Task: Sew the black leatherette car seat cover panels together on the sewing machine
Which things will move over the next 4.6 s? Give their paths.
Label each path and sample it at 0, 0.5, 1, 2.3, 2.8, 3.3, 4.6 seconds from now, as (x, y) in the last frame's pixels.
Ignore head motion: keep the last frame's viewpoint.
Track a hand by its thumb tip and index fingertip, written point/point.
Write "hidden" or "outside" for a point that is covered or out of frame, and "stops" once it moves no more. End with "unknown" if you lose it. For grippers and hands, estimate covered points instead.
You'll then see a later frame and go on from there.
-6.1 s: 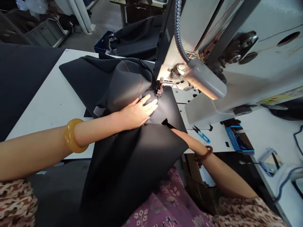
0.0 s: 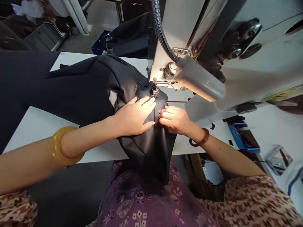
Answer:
black leatherette seat cover: (124, 101) (121, 96) (123, 92) (128, 111) (121, 93) (116, 91) (115, 123)
left hand: (154, 120)/(156, 104) (151, 120)/(153, 105) (150, 110)/(153, 103) (143, 96)/(150, 99) (132, 121)/(146, 120) (137, 113)/(141, 116) (131, 112)/(132, 111)
right hand: (164, 118)/(162, 123) (164, 114)/(162, 117) (165, 106)/(162, 111) (165, 98)/(158, 100) (166, 121)/(158, 124) (165, 109)/(161, 112) (160, 135)/(152, 134)

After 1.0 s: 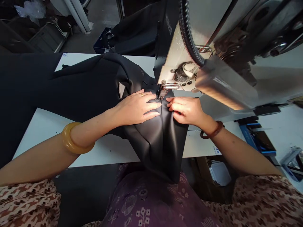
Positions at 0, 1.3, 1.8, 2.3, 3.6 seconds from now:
black leatherette seat cover: (128, 95) (133, 114) (126, 97) (121, 94) (121, 127)
left hand: (157, 114)/(160, 105) (150, 99)/(157, 101) (138, 125)/(153, 124) (144, 117)/(148, 120) (136, 114)/(137, 112)
right hand: (174, 110)/(170, 114) (173, 100)/(165, 102) (174, 125)/(165, 128) (173, 112)/(168, 115) (170, 141)/(161, 141)

